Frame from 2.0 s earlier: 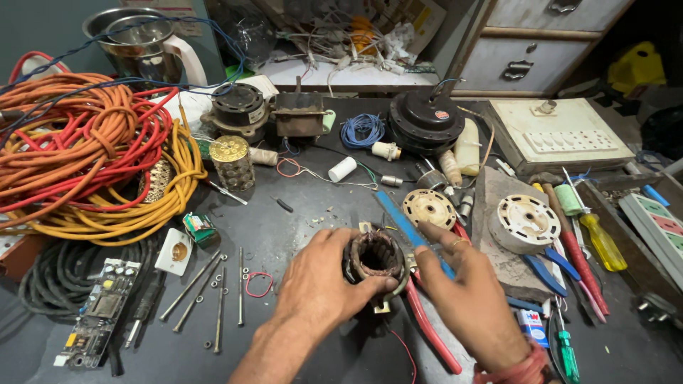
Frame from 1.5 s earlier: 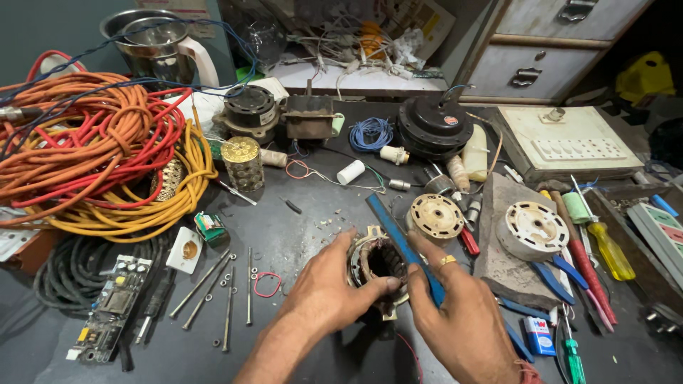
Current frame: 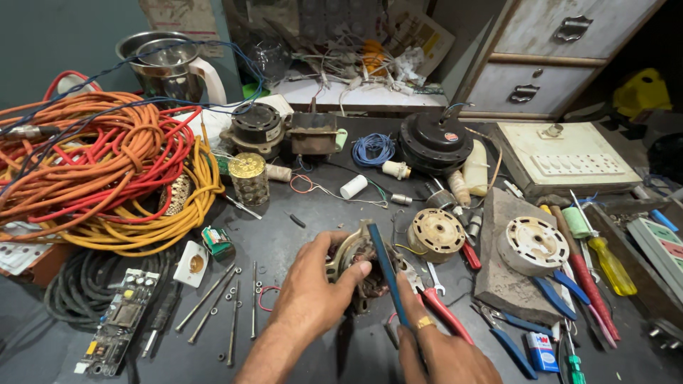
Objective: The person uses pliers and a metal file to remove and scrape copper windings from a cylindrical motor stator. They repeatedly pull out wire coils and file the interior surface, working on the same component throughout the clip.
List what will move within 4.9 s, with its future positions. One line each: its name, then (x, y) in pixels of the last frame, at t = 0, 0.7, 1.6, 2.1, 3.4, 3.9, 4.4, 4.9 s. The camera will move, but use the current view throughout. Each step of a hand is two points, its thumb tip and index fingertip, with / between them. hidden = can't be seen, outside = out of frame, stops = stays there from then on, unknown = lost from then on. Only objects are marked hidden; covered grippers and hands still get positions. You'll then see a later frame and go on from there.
cylindrical motor stator with copper windings: (363, 269) (361, 270) (360, 279) (366, 284) stops
blue hacksaw blade (metal file): (393, 286) (402, 291) (378, 292) (365, 265) (377, 269) (386, 300) (444, 248) (416, 269)
left hand: (363, 266)/(346, 236) (347, 256)/(328, 240) (349, 260)/(343, 247) (350, 262)/(345, 254) (361, 264)/(358, 255) (359, 268)/(356, 257) stops
right hand: (405, 344)/(407, 280) (412, 331)/(415, 265) (391, 339)/(384, 281) (379, 329)/(375, 275) (398, 323)/(391, 277) (390, 316)/(391, 310) (465, 251)/(432, 251) (427, 288)/(423, 259)

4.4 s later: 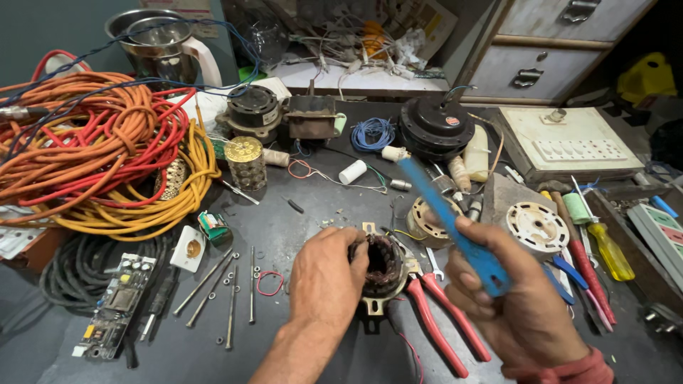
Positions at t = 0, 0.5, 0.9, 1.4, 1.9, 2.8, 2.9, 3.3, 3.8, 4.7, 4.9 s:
cylindrical motor stator with copper windings: (376, 267) (377, 265) (375, 264) (368, 250) (363, 243) (357, 248) (356, 249) (350, 245) (351, 263) (362, 272) (365, 275)
blue hacksaw blade (metal file): (454, 226) (424, 249) (406, 243) (407, 236) (423, 224) (415, 262) (413, 263) (403, 275) (459, 263) (468, 282) (468, 282)
red-handled pliers: (427, 292) (427, 292) (427, 292) (427, 292) (427, 292) (427, 292) (427, 292) (427, 292) (427, 292) (451, 271) (445, 243)
left hand: (363, 251)/(360, 239) (365, 249)/(357, 235) (366, 254)/(355, 232) (375, 262)/(342, 211) (368, 270)/(348, 206) (364, 257)/(356, 220) (365, 257)/(357, 220) (354, 241)/(349, 221) (345, 244)/(338, 232) (349, 259)/(343, 244) (353, 259)/(348, 239)
right hand: (475, 229)/(441, 229) (434, 268)/(429, 240) (410, 263)/(414, 261) (418, 257)/(412, 256) (433, 253)/(432, 249) (421, 295)/(415, 253) (422, 297)/(413, 255) (426, 320)/(411, 274) (474, 279)/(480, 271) (446, 289)/(465, 293) (492, 268)/(459, 225)

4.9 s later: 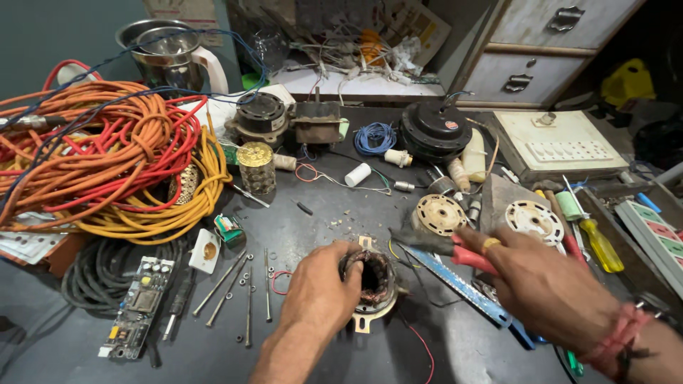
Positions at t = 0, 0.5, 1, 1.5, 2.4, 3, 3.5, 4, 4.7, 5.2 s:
cylindrical motor stator with copper windings: (369, 281) (375, 287) (382, 288) (390, 288) (395, 288) (394, 285) (394, 279) (394, 282) (388, 276) (383, 274)
blue hacksaw blade (metal file): (465, 289) (465, 289) (465, 289) (465, 289) (465, 289) (465, 289) (465, 289) (465, 289) (470, 274) (412, 250)
red-handled pliers: (459, 253) (425, 242) (423, 238) (435, 259) (459, 260) (454, 266) (486, 261) (449, 295) (429, 283) (429, 283)
left hand: (357, 265)/(352, 246) (361, 265)/(359, 248) (367, 271)/(363, 249) (376, 265)/(364, 242) (380, 241)/(378, 256) (373, 242)/(376, 253) (367, 237)/(366, 242) (386, 254)/(371, 246) (375, 257)/(357, 243) (369, 254)/(352, 245)
right hand: (492, 272)/(459, 231) (460, 248)/(425, 187) (446, 249)/(409, 189) (447, 254)/(442, 216) (491, 284)/(455, 257) (475, 279)/(453, 250) (546, 292)/(488, 232) (449, 311)/(458, 281) (466, 285)/(468, 262) (422, 297)/(419, 251)

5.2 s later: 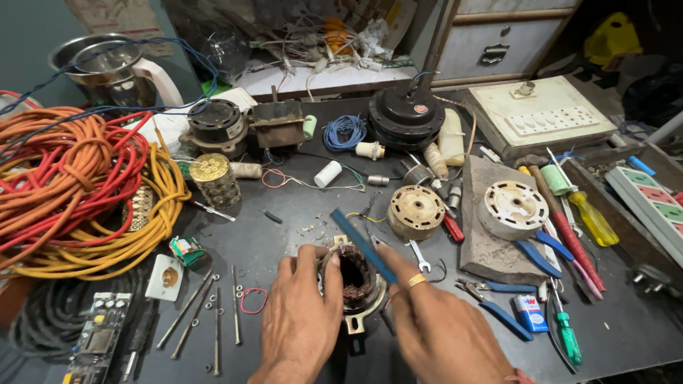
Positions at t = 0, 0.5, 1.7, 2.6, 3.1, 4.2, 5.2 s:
cylindrical motor stator with copper windings: (353, 281) (348, 279) (347, 268) (345, 270) (345, 265) (337, 268) (338, 260)
blue hacksaw blade (metal file): (371, 256) (348, 258) (342, 253) (333, 244) (328, 226) stops
left hand: (335, 262)/(319, 253) (334, 260)/(321, 247) (332, 247)/(315, 245) (333, 252)/(317, 245) (331, 243)/(316, 239) (333, 251)/(317, 249) (328, 243)/(314, 240)
right hand: (397, 301)/(391, 250) (385, 330)/(374, 268) (372, 319)/(364, 259) (370, 304)/(355, 242) (363, 279)/(358, 230) (352, 274)/(352, 231) (350, 284)/(351, 238)

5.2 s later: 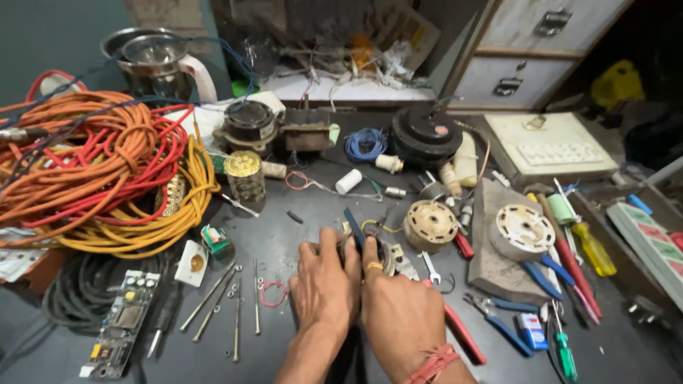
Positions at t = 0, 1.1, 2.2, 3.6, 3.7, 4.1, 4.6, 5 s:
cylindrical motor stator with copper windings: (361, 262) (366, 262) (367, 263) (362, 287) (363, 290) (363, 290) (363, 286) (358, 278)
blue hacksaw blade (metal file): (356, 229) (362, 232) (379, 271) (459, 264) stops
red-handled pliers: (429, 288) (429, 288) (429, 288) (429, 288) (429, 288) (429, 288) (429, 288) (442, 271)
left hand: (353, 245)/(339, 242) (360, 245)/(345, 242) (354, 245)/(339, 240) (355, 270)/(344, 255) (356, 275)/(343, 256) (355, 270)/(345, 256) (383, 323)/(335, 257) (365, 311)/(334, 233)
right hand: (372, 285)/(375, 242) (381, 286)/(382, 266) (420, 349)/(397, 286) (372, 269)/(372, 254) (370, 267)/(374, 259) (377, 257)/(379, 258) (418, 346)/(443, 282) (441, 304)/(457, 290)

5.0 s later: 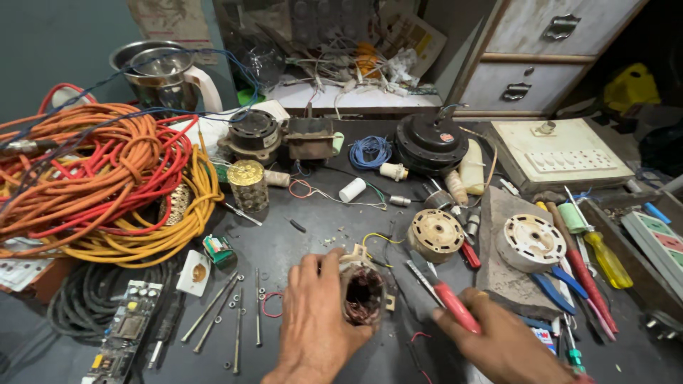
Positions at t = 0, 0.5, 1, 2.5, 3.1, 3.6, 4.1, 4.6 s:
cylindrical motor stator with copper windings: (361, 292) (370, 298) (377, 304) (378, 305) (381, 308) (381, 304) (369, 294) (358, 289)
red-handled pliers: (446, 297) (459, 292) (451, 293) (467, 298) (454, 305) (455, 316) (455, 294) (441, 267)
left hand: (366, 327)/(337, 245) (370, 335)/(348, 251) (377, 336)/(356, 263) (381, 330)/(357, 270) (391, 309)/(361, 275) (384, 327)/(362, 269) (377, 324)/(346, 253) (389, 324)/(327, 264)
right hand: (447, 320)/(464, 306) (473, 315)/(468, 254) (466, 306)/(467, 254) (488, 329)/(471, 262) (471, 329)/(457, 281) (447, 332)/(461, 329) (450, 317)/(460, 292) (409, 281)/(429, 259)

